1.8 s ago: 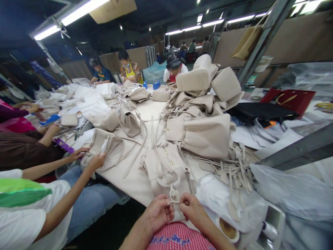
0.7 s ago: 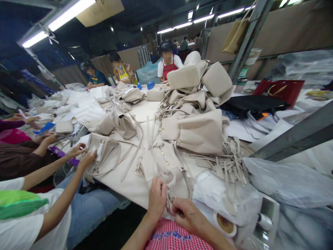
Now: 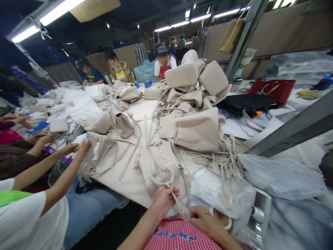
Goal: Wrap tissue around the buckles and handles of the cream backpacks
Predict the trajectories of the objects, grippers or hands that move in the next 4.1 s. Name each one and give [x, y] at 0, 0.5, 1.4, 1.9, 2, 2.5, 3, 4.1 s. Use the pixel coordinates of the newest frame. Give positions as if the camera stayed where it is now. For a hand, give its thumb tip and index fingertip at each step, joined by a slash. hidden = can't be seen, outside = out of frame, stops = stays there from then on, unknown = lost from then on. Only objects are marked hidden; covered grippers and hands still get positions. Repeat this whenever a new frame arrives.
cream backpack with gold buckle: [161, 177] [161, 180] [150, 156] [148, 167] [148, 167] [148, 167] [146, 161] [133, 164]
large white tissue sheet: hidden hidden [201, 212] [201, 212] [201, 212] [195, 205] [196, 197] [147, 156]
left hand: [176, 183]/[174, 188] [165, 168]/[165, 175] [148, 126]/[150, 123] [148, 138]/[154, 135] [148, 141]/[153, 138] [149, 143]/[153, 140] [149, 144]/[150, 144] [143, 140]/[144, 143]
right hand: [190, 220]/[193, 226] [178, 205]/[174, 206] [213, 211]/[209, 205] [217, 219]/[217, 214] [213, 219]/[212, 220] [200, 213]/[196, 208] [203, 194]/[201, 192] [150, 148]/[152, 149]

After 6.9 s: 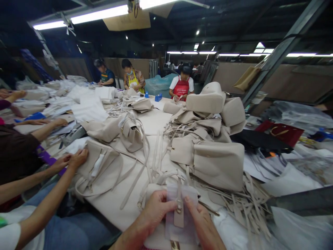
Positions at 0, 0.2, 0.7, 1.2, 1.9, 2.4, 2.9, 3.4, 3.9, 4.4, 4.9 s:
cream backpack with gold buckle: [166, 217] [166, 218] [168, 217] [170, 215] [175, 214] [173, 211] [170, 210] [172, 211] [173, 212] [172, 214] [169, 208]
large white tissue sheet: [182, 214] [180, 216] [184, 217] [193, 215] [199, 196] [199, 200] [198, 205] [193, 205] [188, 205] [182, 204] [174, 197]
left hand: [181, 206]/[183, 202] [181, 206]/[181, 202] [176, 204]/[179, 201] [190, 189]/[182, 198] [190, 181]/[184, 187] [195, 198]/[195, 198] [189, 185]/[186, 188] [184, 178]/[187, 185] [187, 187]/[181, 191] [182, 185]/[181, 194] [174, 184]/[172, 188]
right hand: [184, 195]/[175, 199] [179, 199]/[176, 197] [180, 199]/[177, 198] [186, 198]/[185, 190] [198, 202]/[218, 191] [203, 205]/[211, 193] [199, 212]/[196, 205] [200, 224]/[193, 207] [195, 227]/[186, 206] [178, 180]/[180, 191] [177, 179]/[177, 189]

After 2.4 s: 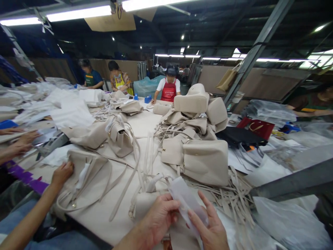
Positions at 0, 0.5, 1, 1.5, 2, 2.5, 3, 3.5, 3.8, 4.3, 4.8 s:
cream backpack with gold buckle: [161, 219] [160, 217] [162, 218] [163, 219] [160, 222] [158, 216] [158, 214] [160, 219] [158, 222] [161, 221] [172, 213]
large white tissue sheet: [187, 203] [187, 208] [182, 209] [177, 210] [171, 209] [163, 203] [161, 203] [165, 208] [168, 215] [176, 205] [168, 212]
left hand: [183, 202]/[183, 201] [177, 189]/[175, 192] [173, 182]/[176, 188] [175, 191]/[171, 195] [170, 189]/[170, 199] [162, 189]/[161, 193] [165, 188]/[163, 189] [166, 188]/[165, 192] [169, 188]/[168, 192] [173, 186]/[173, 189] [168, 191]/[168, 189]
right hand: [191, 208]/[200, 193] [188, 215]/[186, 208] [190, 227]/[182, 211] [185, 231]/[175, 210] [166, 184]/[169, 195] [165, 183]/[166, 194] [163, 184]/[164, 190] [164, 184]/[162, 185] [164, 185]/[161, 182] [175, 222]/[173, 226] outside

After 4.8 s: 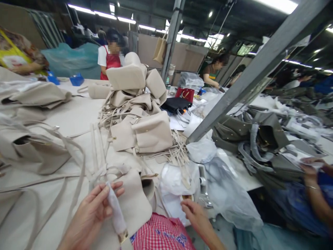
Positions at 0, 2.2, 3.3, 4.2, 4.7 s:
cream backpack with gold buckle: [121, 208] [104, 212] [92, 222] stops
large white tissue sheet: [117, 210] [108, 197] [93, 212] [96, 215] [94, 217]
left hand: [113, 188]/[113, 186] [108, 180]/[112, 185] [97, 192]/[98, 194] [100, 197]/[97, 202] [84, 198]/[90, 198]
right hand: [183, 206]/[179, 208] [138, 198]/[146, 205] [96, 191]/[108, 197] [93, 199]/[101, 204] [96, 195]/[111, 197]

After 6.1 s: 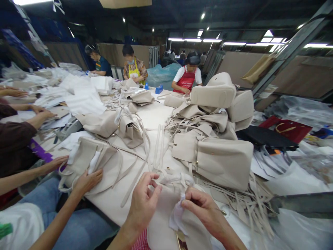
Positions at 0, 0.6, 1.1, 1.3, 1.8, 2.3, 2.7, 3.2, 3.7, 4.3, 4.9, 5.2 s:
cream backpack with gold buckle: [172, 215] [183, 230] [193, 202] [195, 193] [182, 194] [176, 192] [178, 189] [175, 186] stops
large white tissue sheet: [178, 214] [194, 229] [204, 165] [206, 166] hidden hidden hidden hidden hidden hidden hidden hidden
small white tissue piece: hidden hidden hidden hidden hidden hidden hidden hidden hidden [243, 239] [228, 227] [167, 196]
left hand: [162, 186]/[162, 177] [185, 206]/[184, 204] [209, 171]/[206, 170] [211, 179]/[212, 172] [172, 182]/[180, 181] [165, 183]/[164, 185] [167, 184]/[168, 183] [168, 185]/[170, 186] [168, 185]/[170, 187] [167, 185]/[171, 186] [168, 185]/[167, 184] [168, 186]/[166, 184]
right hand: [180, 200]/[188, 211] [196, 197]/[189, 186] [260, 220]/[245, 209] [213, 200]/[210, 182] [196, 184]/[196, 188] [195, 187]/[190, 185] [197, 188]/[194, 176] outside outside [251, 245]/[247, 247] [233, 222]/[229, 225] [172, 194]/[174, 199]

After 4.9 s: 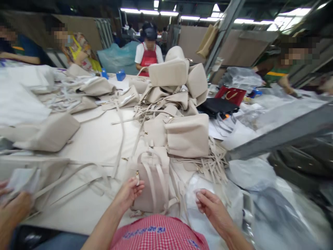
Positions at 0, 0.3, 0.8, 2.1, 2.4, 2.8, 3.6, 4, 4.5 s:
cream backpack with gold buckle: [148, 182] [146, 181] [145, 181] [146, 180] [146, 179] [146, 179] [146, 179] [145, 178] [144, 175]
small white tissue piece: [194, 198] [137, 194] [139, 188] [136, 181] [135, 180] [136, 180] [135, 181] stops
left hand: [140, 181]/[138, 180] [139, 182]/[138, 181] [139, 182]/[137, 183] [138, 178]/[132, 180] [138, 176]/[139, 180] [138, 178]/[139, 181] [137, 178]/[137, 181] [136, 179]/[134, 182] [132, 182]/[133, 181]
right hand: [196, 193]/[194, 195] [138, 193]/[142, 196] [139, 182]/[141, 188] [134, 180]/[137, 180] [134, 179]/[137, 179] [135, 180]/[139, 181] [137, 177]/[138, 183] [134, 177]/[135, 182] [135, 177]/[136, 181]

